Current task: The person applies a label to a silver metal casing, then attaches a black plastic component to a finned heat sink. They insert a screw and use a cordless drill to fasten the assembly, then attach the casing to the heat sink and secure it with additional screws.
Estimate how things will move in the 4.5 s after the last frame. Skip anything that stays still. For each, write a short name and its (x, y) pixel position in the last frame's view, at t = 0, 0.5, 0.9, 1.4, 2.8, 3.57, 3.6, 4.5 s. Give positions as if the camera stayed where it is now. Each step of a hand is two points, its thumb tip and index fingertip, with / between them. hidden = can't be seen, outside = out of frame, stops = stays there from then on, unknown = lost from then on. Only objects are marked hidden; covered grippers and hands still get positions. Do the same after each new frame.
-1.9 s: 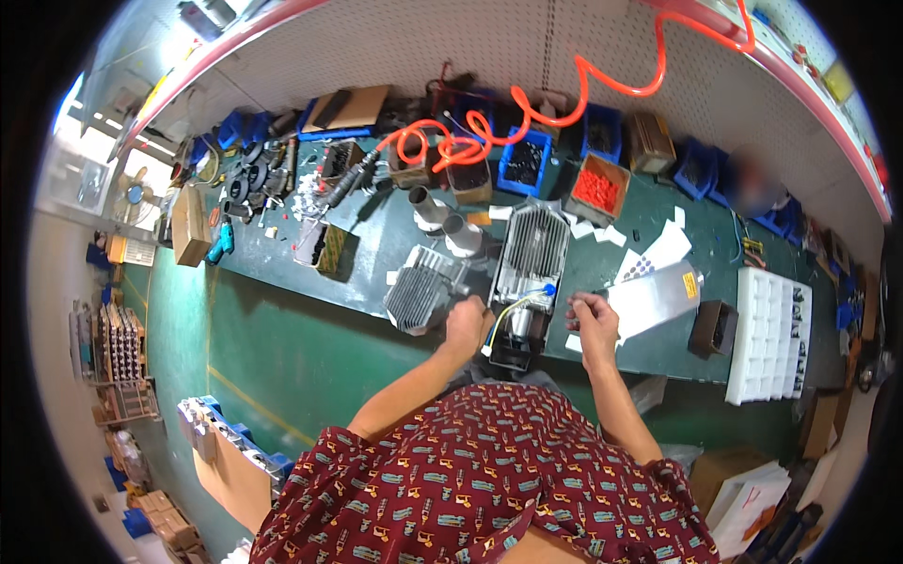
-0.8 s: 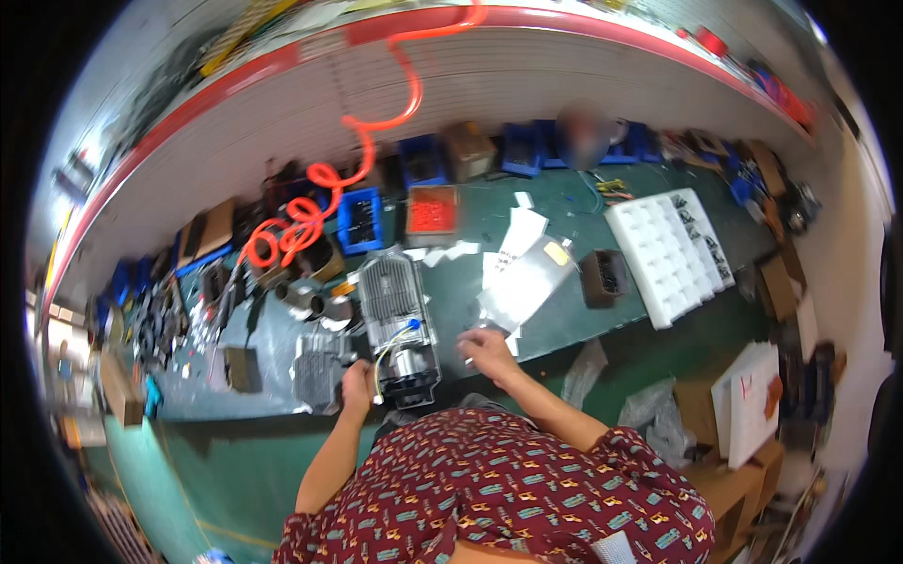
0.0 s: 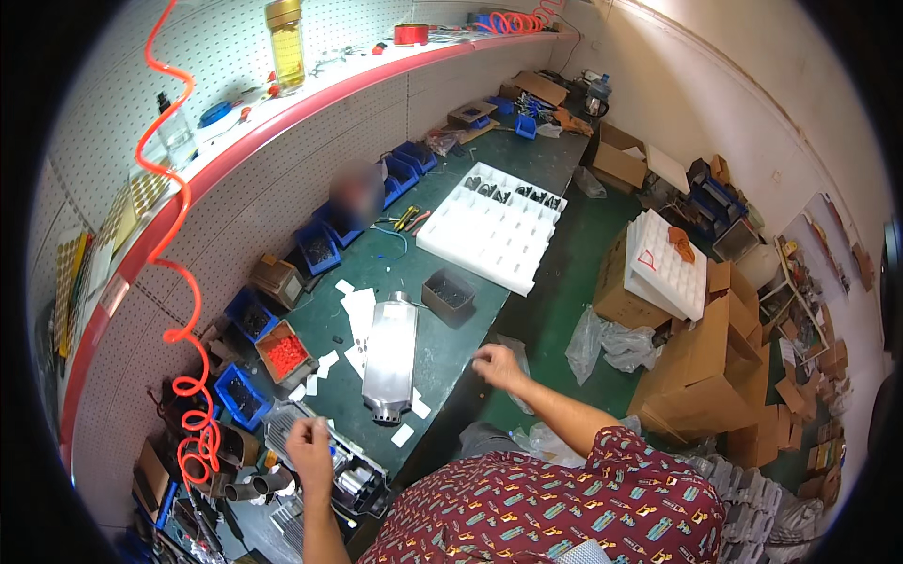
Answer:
black plastic control module with cable: (501, 196) (501, 196) (500, 194) (460, 217) (325, 499) (380, 416) (379, 422) (340, 527)
left hand: (321, 420)/(324, 431) (425, 370)/(426, 375) (440, 343)/(440, 349) (453, 239)/(412, 220) (332, 483)/(309, 486) (410, 425)/(357, 425) (408, 428)/(358, 429) (364, 525)/(328, 514)
right hand: (477, 361)/(475, 354) (490, 214)/(498, 210) (501, 194)/(499, 198) (473, 212)/(466, 220) (384, 386)/(404, 391) (356, 406)/(362, 424) (353, 407)/(355, 427) (367, 507)/(362, 496)

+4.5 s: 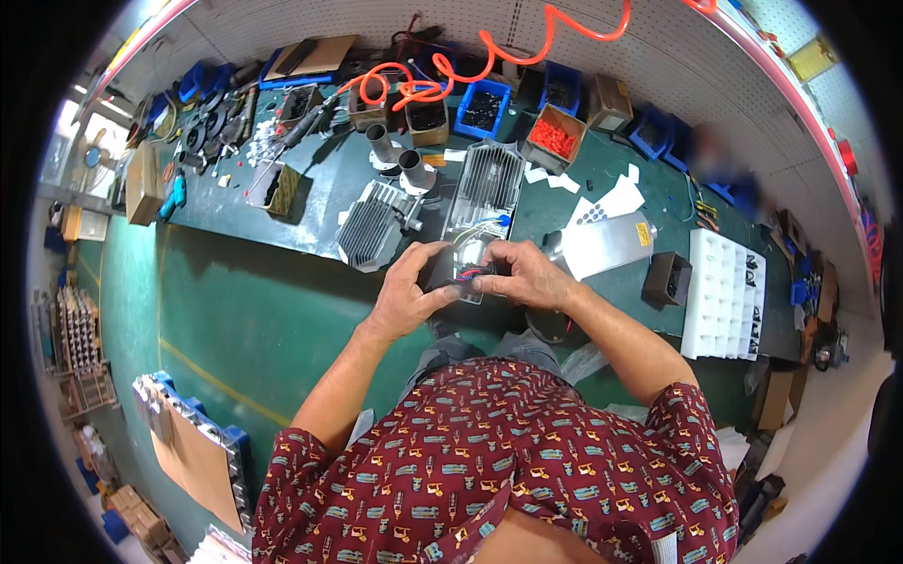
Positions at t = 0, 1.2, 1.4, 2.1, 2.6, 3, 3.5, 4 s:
black plastic control module with cable: (466, 272) (451, 285) (458, 282) (454, 259) (458, 255) (461, 256) (475, 294) (501, 289)
left hand: (460, 294)/(447, 247) (433, 313)/(431, 262) (443, 313)/(440, 259) (449, 285)/(437, 232) (452, 279)/(441, 226) (455, 281)/(451, 225) (477, 317)/(475, 272) (478, 233)/(480, 219)
right hand: (480, 287)/(484, 277) (453, 256)/(451, 259) (473, 255)/(458, 255) (461, 241)/(461, 240) (465, 241)/(465, 240) (465, 245)/(465, 245) (482, 297)/(490, 278) (522, 290)/(521, 283)

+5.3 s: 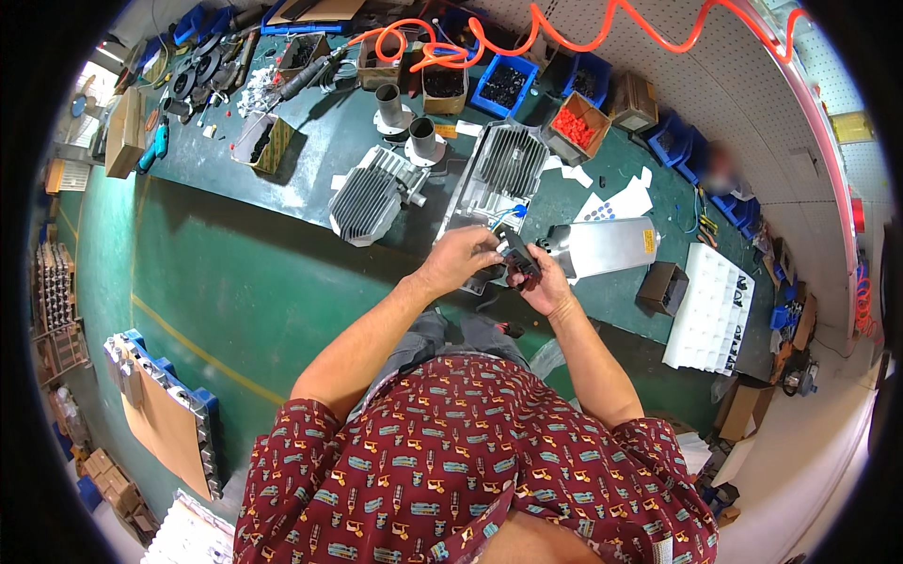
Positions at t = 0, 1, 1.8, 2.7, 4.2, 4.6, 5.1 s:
black plastic control module with cable: (516, 254) (484, 274) (478, 280) stops
thin sensor wire with white ends: hidden hidden hidden hidden (264, 133) (296, 183) (415, 226)
left hand: (499, 260)/(493, 249) (474, 270)/(466, 269) (470, 269)/(466, 272) (351, 226)/(349, 230) (247, 99)/(257, 111) (286, 134)/(289, 150) (356, 152)/(365, 164)
right hand: (531, 244)/(515, 250) (506, 273)/(508, 265) (531, 274)/(531, 267) (562, 227)/(558, 224) (317, 139)/(314, 140) (359, 172)/(370, 162) (450, 254)/(441, 239)

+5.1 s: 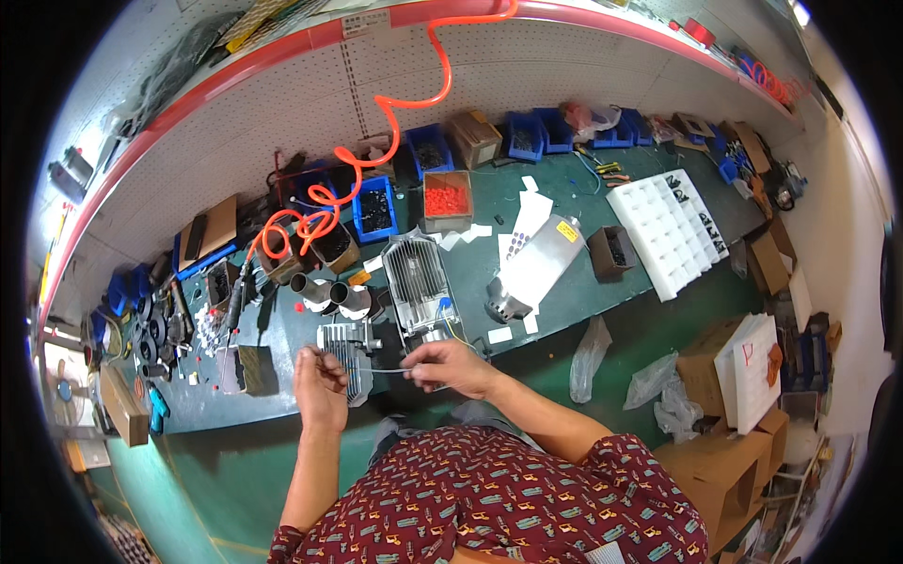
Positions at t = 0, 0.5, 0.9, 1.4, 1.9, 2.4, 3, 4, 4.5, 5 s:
thin sensor wire with white ends: (378, 371) (419, 362) (393, 355) (388, 363) (374, 383) (391, 381) (393, 384) (362, 395) (274, 394) (238, 442)
left hand: (305, 348)/(316, 352) (419, 374)/(416, 348) (387, 368)/(382, 360) (380, 375)/(377, 370) (367, 392)/(367, 391) (382, 390)/(381, 386) (380, 395)/(380, 389) (353, 409)/(351, 403) (270, 406)/(271, 405) (237, 451)/(240, 454)
right hand: (415, 372)/(403, 366) (431, 366)/(428, 356) (405, 356)/(404, 345) (396, 367)/(399, 362) (378, 388)/(383, 380) (398, 383)/(404, 377) (403, 386)/(407, 378) (367, 392)/(374, 387) (274, 383)/(279, 375) (211, 293)/(204, 290)

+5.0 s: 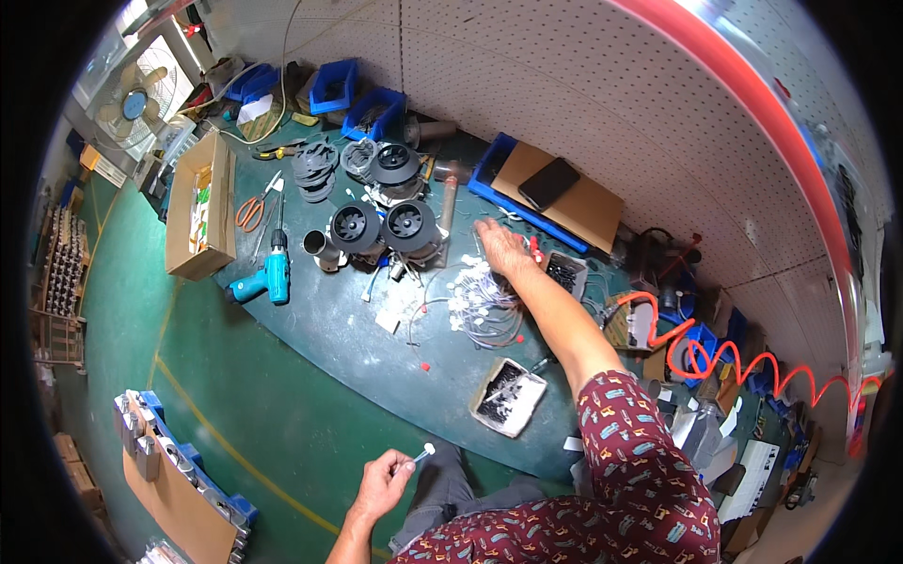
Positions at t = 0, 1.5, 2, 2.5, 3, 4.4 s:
thin sensor wire with white ends: (419, 455) (516, 393) (670, 491) (698, 471) (685, 440) (690, 438)
small metal clip: hidden (548, 378) (686, 483) (719, 464) (712, 425) (717, 395)
left hand: (411, 466)/(408, 469) (501, 408)/(501, 412) (663, 498)/(660, 494) (695, 476)/(689, 475) (679, 451)/(669, 454) (683, 462)/(685, 437)
right hand: (491, 241)/(479, 224) (559, 381)/(549, 377) (691, 485)/(683, 485) (723, 467)/(713, 470) (713, 429)/(709, 425) (722, 399)/(717, 388)

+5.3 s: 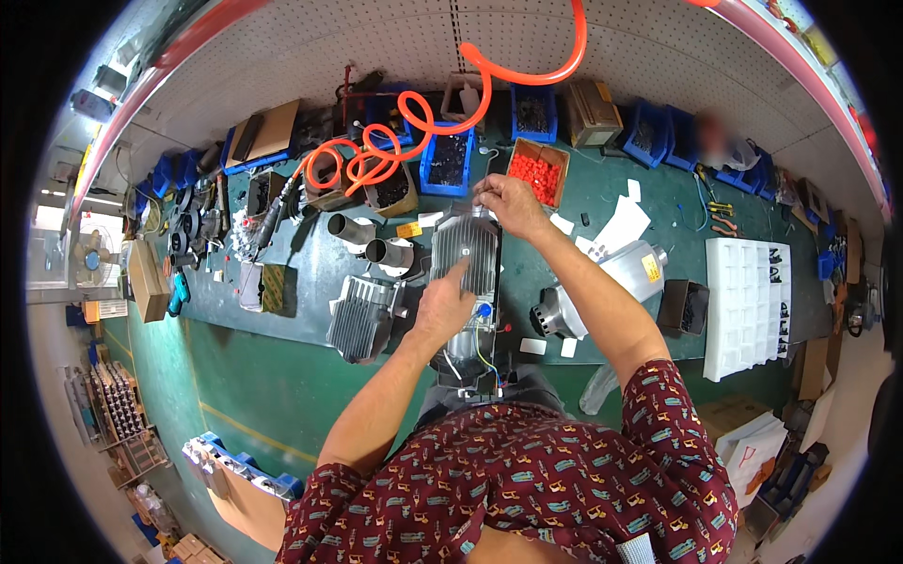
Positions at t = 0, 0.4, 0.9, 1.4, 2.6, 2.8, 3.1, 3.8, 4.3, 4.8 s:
thin sensor wire with white ends: (466, 258) (465, 259) (465, 258) (464, 260) (463, 279) stops
left hand: (467, 295)/(464, 261) (466, 295)/(465, 260) (468, 294)/(466, 260) (470, 291)/(467, 259) (444, 295)/(465, 291) (445, 294)/(468, 289) (428, 313)/(441, 298) (433, 345)/(441, 337) (429, 344)/(436, 337) (437, 355)/(441, 346)
right hand: (485, 197)/(480, 194) (477, 200)/(473, 197) (474, 200)/(470, 195) (478, 251)/(470, 246) (476, 302)/(492, 290) (479, 295)/(497, 284) (483, 293)/(499, 283) (490, 292)/(501, 287) (577, 344)/(579, 342) (517, 327)/(524, 308)

